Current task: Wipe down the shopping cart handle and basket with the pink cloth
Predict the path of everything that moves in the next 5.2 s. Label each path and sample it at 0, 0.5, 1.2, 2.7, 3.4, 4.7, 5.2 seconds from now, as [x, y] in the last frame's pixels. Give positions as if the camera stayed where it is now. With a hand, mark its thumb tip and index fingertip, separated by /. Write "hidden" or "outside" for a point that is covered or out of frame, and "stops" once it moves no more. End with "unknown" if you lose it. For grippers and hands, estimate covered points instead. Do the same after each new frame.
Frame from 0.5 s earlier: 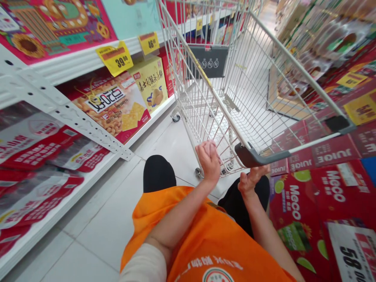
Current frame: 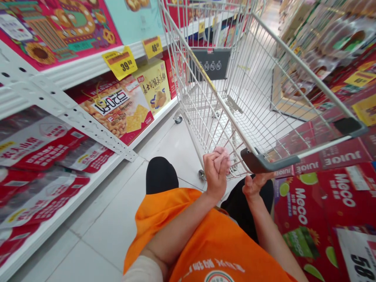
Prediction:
wire shopping cart: [238, 98] [240, 93] [244, 89] [248, 94] [254, 86] [262, 88] [252, 85]
pink cloth: [222, 159] [224, 149] [226, 134] [236, 171] [290, 161] [263, 103] [289, 120]
right hand: [245, 175]/[248, 164] [251, 179]/[272, 171] [274, 144]/[272, 154] [319, 188]/[281, 156] [327, 201]/[306, 162] [347, 161]/[313, 150] [324, 134]/[308, 146]

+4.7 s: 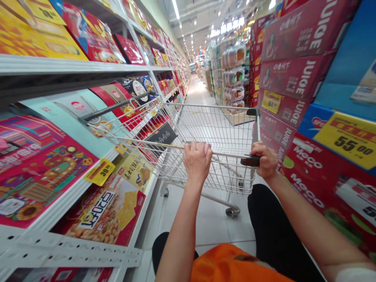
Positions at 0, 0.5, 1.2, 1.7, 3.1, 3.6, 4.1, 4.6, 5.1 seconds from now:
wire shopping cart: [194, 145] [189, 146] [181, 149] [186, 149] [186, 154] stops
pink cloth: [203, 149] [222, 150] [213, 145] [190, 149] [160, 162] [119, 174] [174, 160] [124, 180] [135, 182]
left hand: [209, 146]/[206, 150] [229, 150]/[224, 149] [216, 143]/[211, 145] [194, 147]/[190, 144] [166, 162]/[162, 155] [125, 168]/[121, 166] [175, 165]/[174, 157] [135, 180]/[124, 174] [145, 181]/[136, 175]
right hand: [262, 158]/[250, 157] [243, 148]/[248, 155] [239, 137]/[242, 146] [239, 136]/[243, 145] [214, 140]/[220, 147] [212, 140]/[219, 148] [212, 141]/[218, 148] [211, 141]/[216, 150] [209, 142]/[215, 151]

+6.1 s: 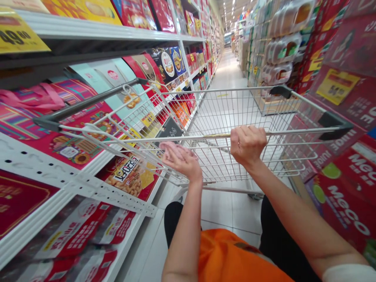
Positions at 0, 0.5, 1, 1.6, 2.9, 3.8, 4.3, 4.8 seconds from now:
wire shopping cart: [211, 139] [208, 137] [204, 135] [210, 131] [212, 133] [205, 136] [203, 138] [202, 139]
pink cloth: [173, 150] [191, 151] [268, 144] [277, 140] [294, 151] [281, 160] [265, 161] [262, 163]
left hand: [177, 150]/[166, 144] [199, 153]/[186, 143] [262, 151]/[269, 138] [277, 148]/[284, 134] [289, 159]/[299, 152] [278, 165]/[287, 158] [260, 165]/[269, 161] [257, 168]/[264, 164]
right hand: [233, 130]/[234, 141] [264, 126]/[263, 132] [277, 120]/[269, 131] [341, 116]/[304, 133] [332, 123]/[305, 137] [325, 124]/[301, 138] [325, 125]/[301, 138] [323, 126]/[300, 138]

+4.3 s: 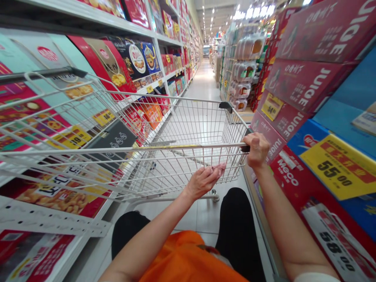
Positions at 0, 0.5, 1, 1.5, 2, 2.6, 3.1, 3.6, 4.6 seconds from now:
pink cloth: [219, 169] [216, 171] [206, 170] [196, 167] [185, 166] [174, 176] [173, 173] [161, 170] [145, 173]
left hand: [214, 174]/[221, 170] [211, 176]/[217, 173] [201, 175]/[207, 172] [191, 175]/[199, 171] [181, 173]/[188, 170] [169, 179]/[174, 177] [166, 181]/[172, 178] [154, 176]/[160, 174] [138, 180]/[147, 177]
right hand: [254, 140]/[243, 150] [254, 141]/[242, 150] [253, 142]/[243, 150] [254, 142]/[243, 151] [196, 146]/[205, 153] [201, 143]/[208, 151] [202, 143]/[209, 152] stops

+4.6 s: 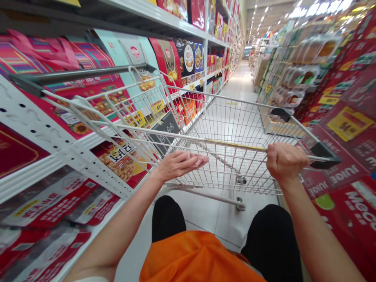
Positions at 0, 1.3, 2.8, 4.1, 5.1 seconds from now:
wire shopping cart: [209, 143] [203, 144] [197, 146] [197, 144] [199, 143]
pink cloth: [198, 161] [178, 152] [130, 152] [140, 139] [150, 165]
left hand: [189, 165]/[201, 164] [171, 157]/[180, 155] [136, 156]/[135, 149] [143, 147]/[139, 140] [151, 166]/[150, 161]
right hand: [270, 147]/[273, 157] [208, 160]/[204, 147] [191, 162]/[191, 157] [193, 161]/[195, 161] [196, 161]/[198, 162]

